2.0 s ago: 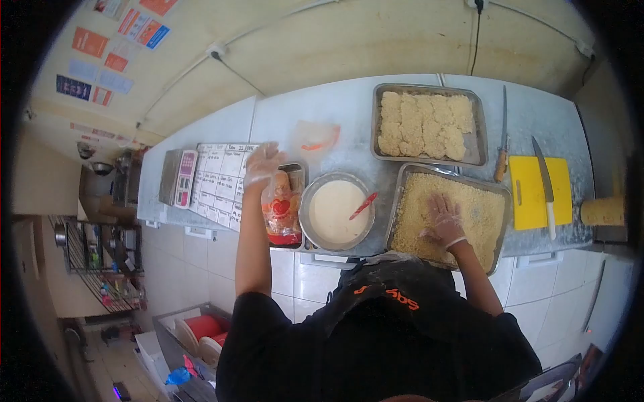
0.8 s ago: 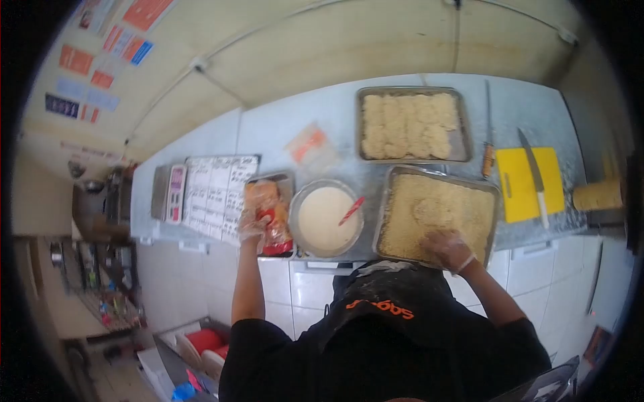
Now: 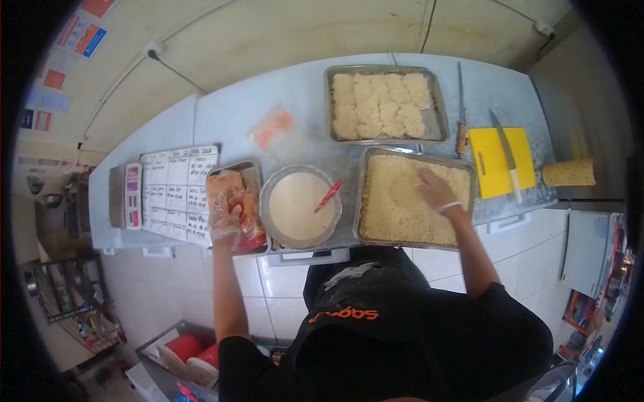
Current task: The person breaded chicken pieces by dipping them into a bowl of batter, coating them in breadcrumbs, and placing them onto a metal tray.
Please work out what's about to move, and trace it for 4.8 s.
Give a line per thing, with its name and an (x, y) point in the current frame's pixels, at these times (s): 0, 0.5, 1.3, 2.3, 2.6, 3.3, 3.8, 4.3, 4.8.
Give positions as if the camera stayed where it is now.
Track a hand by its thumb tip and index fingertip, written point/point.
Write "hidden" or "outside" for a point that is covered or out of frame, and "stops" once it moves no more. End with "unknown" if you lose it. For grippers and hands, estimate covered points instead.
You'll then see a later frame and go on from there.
chicken piece: (404, 187) (417, 189) (439, 192) (427, 110) (408, 119) (429, 127) stops
chicken piece: hidden hidden hidden hidden (209, 207) (296, 213) (276, 204) (295, 233) (289, 218)
red-handled spoon: (328, 196) (328, 196) (328, 196) (328, 196) (328, 196) (325, 199) (323, 201) (331, 199) (330, 214)
left hand: (241, 207)/(228, 192) (239, 205)/(240, 199) (241, 200)/(241, 187) (231, 215)/(222, 212) (203, 211)/(201, 212) (286, 223)/(288, 219) (282, 207)/(274, 206) (294, 235)/(296, 231) (297, 225)/(293, 217)
right hand: (415, 191)/(419, 169) (423, 194)/(434, 185) (428, 196)/(436, 189) (431, 115)/(423, 105) (404, 113)/(398, 102) (308, 209)/(303, 200) (325, 202)/(324, 198) (338, 201)/(340, 200) (336, 217)/(334, 215)

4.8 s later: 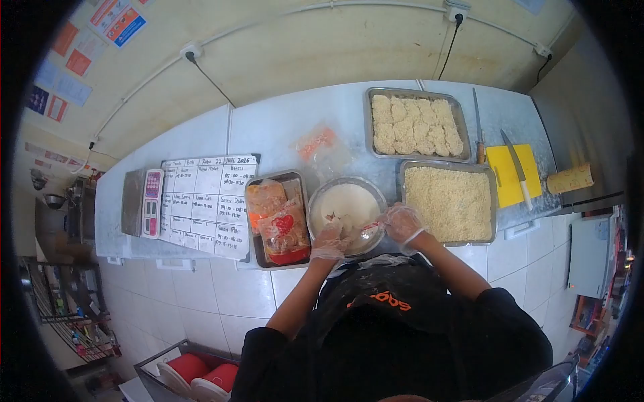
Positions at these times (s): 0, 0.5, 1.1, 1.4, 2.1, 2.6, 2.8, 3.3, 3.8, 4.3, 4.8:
chicken piece: (337, 227) (339, 225) hidden hidden (425, 205) hidden hidden hidden (426, 202) (435, 194) (435, 194)
red-handled spoon: (371, 225) (373, 232) (375, 209) stops
red and clear plastic bag of chicken: (277, 221) (277, 221) (277, 221) (277, 221) (277, 221) (277, 221) (280, 222) (276, 220) (280, 220) (288, 218) (339, 203)
left hand: (350, 232)/(344, 225) (344, 232)/(340, 227) (326, 225)/(315, 226) (366, 221)/(355, 219) (389, 209)/(383, 211) (272, 219)/(265, 218) (274, 221)/(269, 212) (291, 219)/(289, 214) (295, 222)/(291, 213) (273, 209)/(271, 210) (338, 203)/(333, 191)
right hand: (384, 225)/(382, 223) (393, 232)/(393, 228) (491, 214)/(495, 213) (494, 211)/(495, 205) (451, 216)/(449, 199) (446, 198)/(441, 182) (433, 207)/(427, 191) (419, 213)/(418, 188) (429, 222)/(420, 203) (457, 225)/(449, 216) (455, 207)/(454, 193)

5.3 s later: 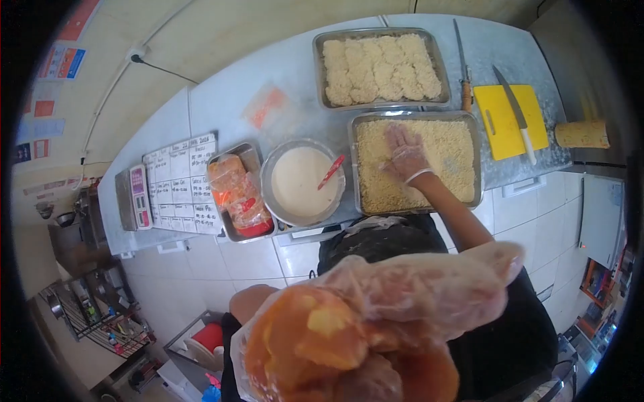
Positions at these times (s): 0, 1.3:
chicken piece: (327, 347) (289, 189)
left hand: (327, 346)/(380, 249) (278, 180)/(280, 174)
right hand: (381, 165)/(390, 128) (414, 155)/(420, 140)

